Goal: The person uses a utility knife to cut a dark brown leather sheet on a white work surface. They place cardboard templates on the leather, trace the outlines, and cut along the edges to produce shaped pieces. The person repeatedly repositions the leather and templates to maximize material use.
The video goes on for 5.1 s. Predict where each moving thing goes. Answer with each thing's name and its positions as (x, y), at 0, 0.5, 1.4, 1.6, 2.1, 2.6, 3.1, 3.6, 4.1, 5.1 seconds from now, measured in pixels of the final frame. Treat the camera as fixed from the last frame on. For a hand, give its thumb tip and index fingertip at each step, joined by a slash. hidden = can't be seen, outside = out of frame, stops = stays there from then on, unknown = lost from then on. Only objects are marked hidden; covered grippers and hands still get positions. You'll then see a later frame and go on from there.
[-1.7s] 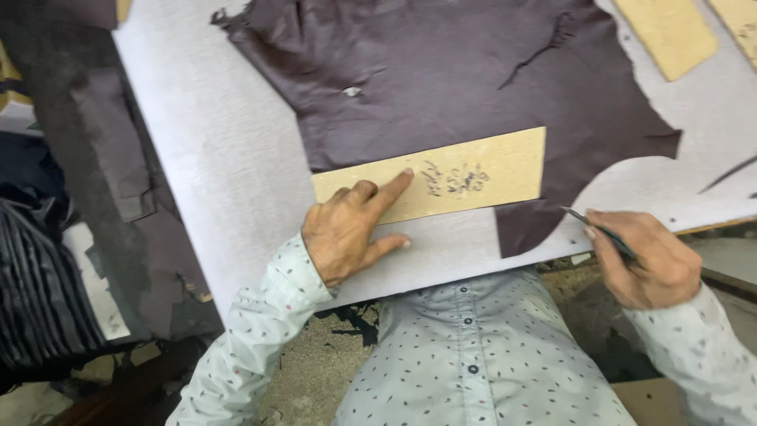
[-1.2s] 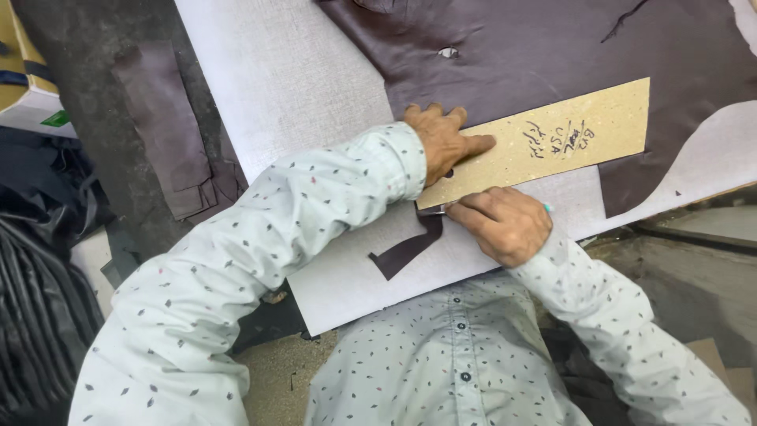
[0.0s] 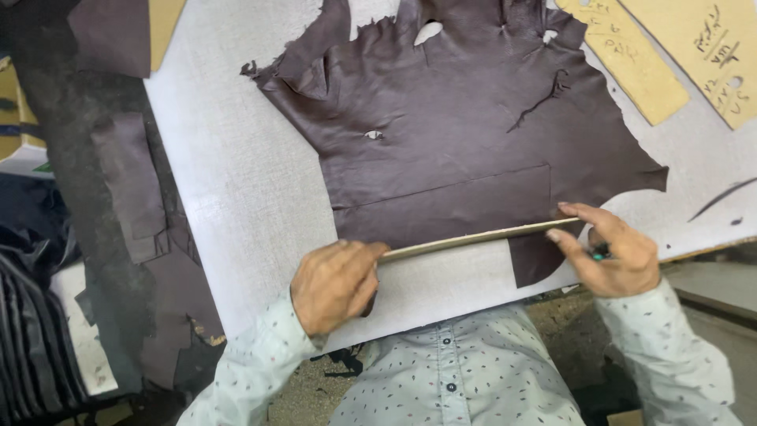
large dark brown leather hide: (450, 118) (450, 118) (442, 86) (446, 81) (426, 71) (417, 69) (418, 69) (424, 51) (431, 51) (441, 95)
wide rectangular cardboard template: (473, 238) (462, 155) (728, 40) stops
teal utility knife: (600, 251) (590, 114) (596, 219) (572, 214) (623, 175) (643, 104) (591, 13) (644, 112) (700, 130) (663, 144)
rectangular brown leather piece: (455, 207) (442, 227) (451, 226) (454, 219) (419, 244) (364, 302) stops
left hand: (372, 268)/(379, 243) (358, 251)/(343, 256) (481, 267)/(480, 221) (467, 247)/(477, 222) (406, 263)/(424, 253) (303, 127)/(263, 104) (299, 96)/(275, 91) (325, 129)/(278, 107) (340, 145)/(325, 141) (329, 195)/(306, 170)
right hand: (554, 235)/(567, 207) (546, 125)/(560, 122) (552, 200)/(586, 198) (544, 201)/(564, 199) (601, 162)/(623, 162) (612, 95)/(631, 83) (557, 30)/(575, 20) (612, 88)/(655, 65) (707, 112)/(733, 77) (630, 136)/(666, 133)

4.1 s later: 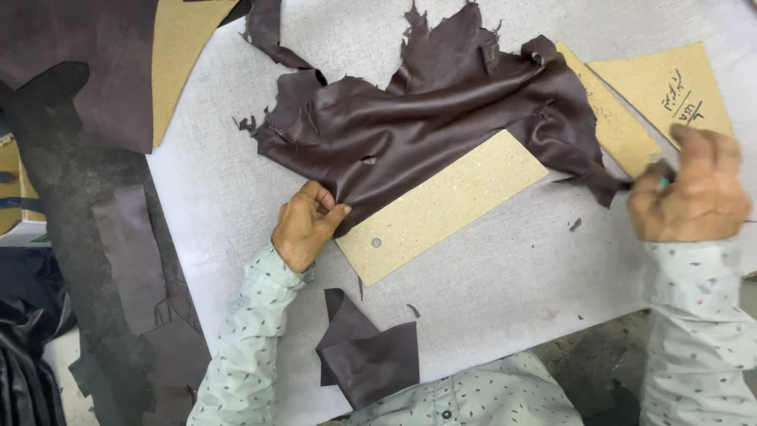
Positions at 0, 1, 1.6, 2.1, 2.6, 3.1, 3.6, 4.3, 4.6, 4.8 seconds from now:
large dark brown leather hide: (420, 124) (432, 160) (443, 205) (462, 214) (455, 215) (479, 219) (480, 211) (471, 191) (466, 201) (480, 209)
teal utility knife: (664, 180) (643, 189) (624, 266) (613, 259) (649, 290) (589, 279) (591, 290) (661, 341) (656, 347) (680, 273)
left hand: (345, 207)/(331, 204) (336, 253)/(314, 231) (353, 282)/(342, 276) (410, 244)/(372, 201) (572, 297)/(546, 202) (461, 228)/(455, 164) (440, 267)/(436, 201) (557, 243)/(580, 192) (542, 328)/(570, 274) (427, 245)/(422, 203)
right hand: (667, 164)/(681, 136) (611, 183)/(644, 178) (597, 260)/(620, 268) (579, 249)/(612, 259) (612, 277)/(634, 269) (543, 255)/(540, 225) (556, 263)/(563, 229) (632, 304)/(635, 305) (632, 318)/(634, 326) (650, 251)/(673, 240)

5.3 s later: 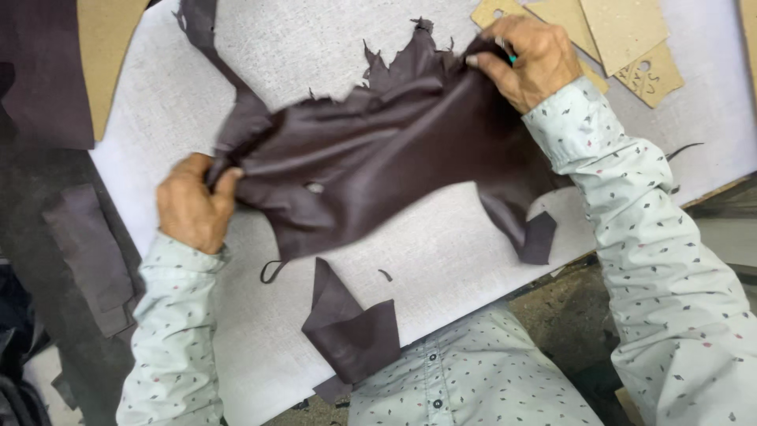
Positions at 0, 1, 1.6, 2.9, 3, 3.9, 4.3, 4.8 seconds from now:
large dark brown leather hide: (378, 154) (351, 148) (352, 157) (304, 157) (315, 148) (324, 178) stops
wide rectangular cardboard template: (625, 30) (625, 30) (625, 30) (625, 30) outside (612, 78) stops
tapered cardboard template: (645, 77) (645, 77) (645, 77) (645, 77) (645, 77) (596, 60) (604, 119) (534, 278)
teal utility knife: (509, 53) (518, 252) (501, 283) (621, 98) (640, 53) (676, 104) (701, 166) (646, 255)
rectangular brown leather piece: (351, 331) (75, 138) (107, 120) stops
left hand: (237, 172)/(218, 174) (36, 147)/(21, 141) (281, 243)/(300, 214) (439, 183)/(420, 110) (455, 183)/(431, 111) (472, 337)/(440, 266) (457, 350)/(432, 295) (455, 282)/(458, 258)
right hand: (468, 64)/(482, 35) (488, 235)/(498, 213) (471, 279)/(475, 284) (595, 98)/(638, 59) (601, 66)/(670, 10) (633, 114)/(656, 109) (649, 173)/(648, 186) (602, 273)/(595, 274)

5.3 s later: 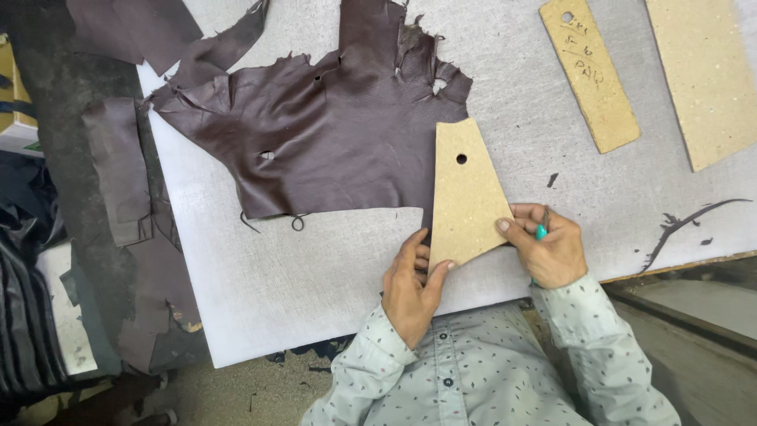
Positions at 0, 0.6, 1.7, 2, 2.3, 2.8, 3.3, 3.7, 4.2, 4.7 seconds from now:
tapered cardboard template: (467, 199) (460, 188) (454, 188) (455, 184) (461, 190) (461, 191) (467, 201) (468, 197) (461, 186) (462, 187)
teal utility knife: (542, 227) (520, 240) (496, 239) (503, 229) (517, 230) (521, 235) (522, 244) (570, 240) (476, 135) (493, 193)
left hand: (446, 266)/(426, 233) (439, 269)/(435, 249) (417, 289)/(403, 281) (396, 288)/(385, 273) (435, 289)/(430, 264) (441, 279)/(434, 267) (442, 284)/(440, 277) (450, 284)/(442, 268) (466, 235)/(447, 147) (466, 232)/(446, 147)
right hand: (503, 223)/(505, 213) (504, 228)/(506, 205) (471, 238)/(484, 211) (464, 240)/(488, 205) (486, 239)/(502, 208) (503, 236)/(510, 220) (508, 239)/(515, 223) (562, 242)/(561, 211) (476, 137)/(475, 119) (505, 206)/(499, 186)

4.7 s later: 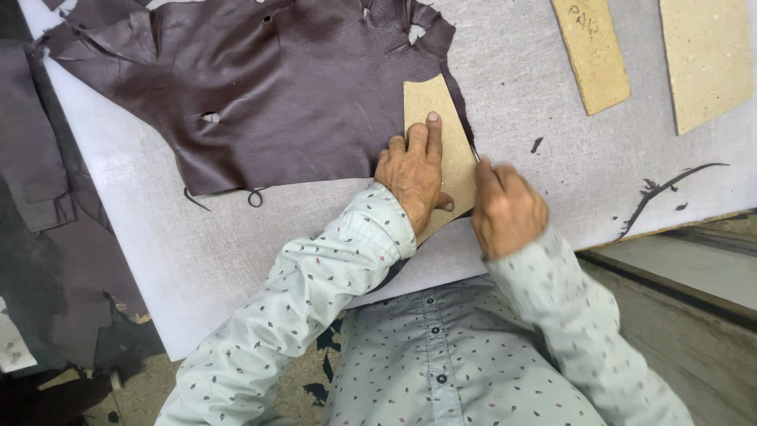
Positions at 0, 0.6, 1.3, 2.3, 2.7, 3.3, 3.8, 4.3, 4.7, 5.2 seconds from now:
tapered cardboard template: (447, 160) (446, 166) (446, 165) (463, 165) (457, 166) (450, 160) (452, 158) (485, 180) (489, 198) (446, 115)
teal utility knife: (480, 166) (487, 233) (477, 214) (560, 154) (428, 81) (496, 54) (588, 59) (434, 175) (452, 216) (475, 267)
left hand: (449, 207)/(430, 115) (421, 231)/(439, 132) (404, 234)/(439, 133) (436, 218)/(450, 124) (450, 202)/(440, 120) (432, 187)/(433, 127) (437, 201)/(433, 121) (436, 144)/(458, 114) (428, 138)/(449, 114) (426, 140)/(445, 119)
right hand: (493, 180)/(487, 158) (508, 239)/(490, 228) (431, 255)/(412, 250) (546, 152)/(552, 142) (438, 85)/(429, 74) (468, 74)/(440, 72) (566, 59)/(559, 48) (428, 161)/(432, 142) (421, 145)/(430, 125) (424, 232)/(429, 215)

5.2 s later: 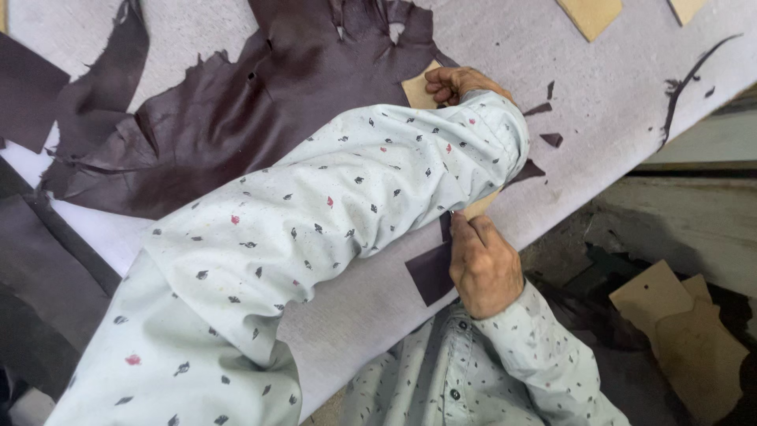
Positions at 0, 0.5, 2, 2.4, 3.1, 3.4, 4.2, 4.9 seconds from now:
large dark brown leather hide: (290, 106) (290, 106) (290, 106) (290, 106) (284, 134) stops
tapered cardboard template: (428, 95) (481, 140) (623, 69) (620, 63) (620, 63) (620, 63) (622, 69) (494, 172)
teal utility knife: (531, 242) (575, 282) (694, 142) (546, 135) (503, 146) (561, 108) (677, 92) (574, 151)
tapered brown leather piece: hidden hidden (492, 179) (503, 191) (467, 187) (521, 162) (501, 140) (453, 188)
left hand: (419, 130)/(429, 99) (467, 169)/(460, 76) (506, 241)/(509, 228) (454, 152)/(444, 128) (390, 106)/(376, 57) (391, 108)/(378, 58) (490, 130)/(478, 114) (476, 176)/(473, 140)
right hand: (460, 226)/(458, 207) (571, 297)/(582, 278) (664, 100)/(663, 84) (519, 141)/(529, 119) (467, 159)/(478, 151) (517, 126)/(525, 126) (625, 99)/(697, 48) (532, 166)/(533, 157)

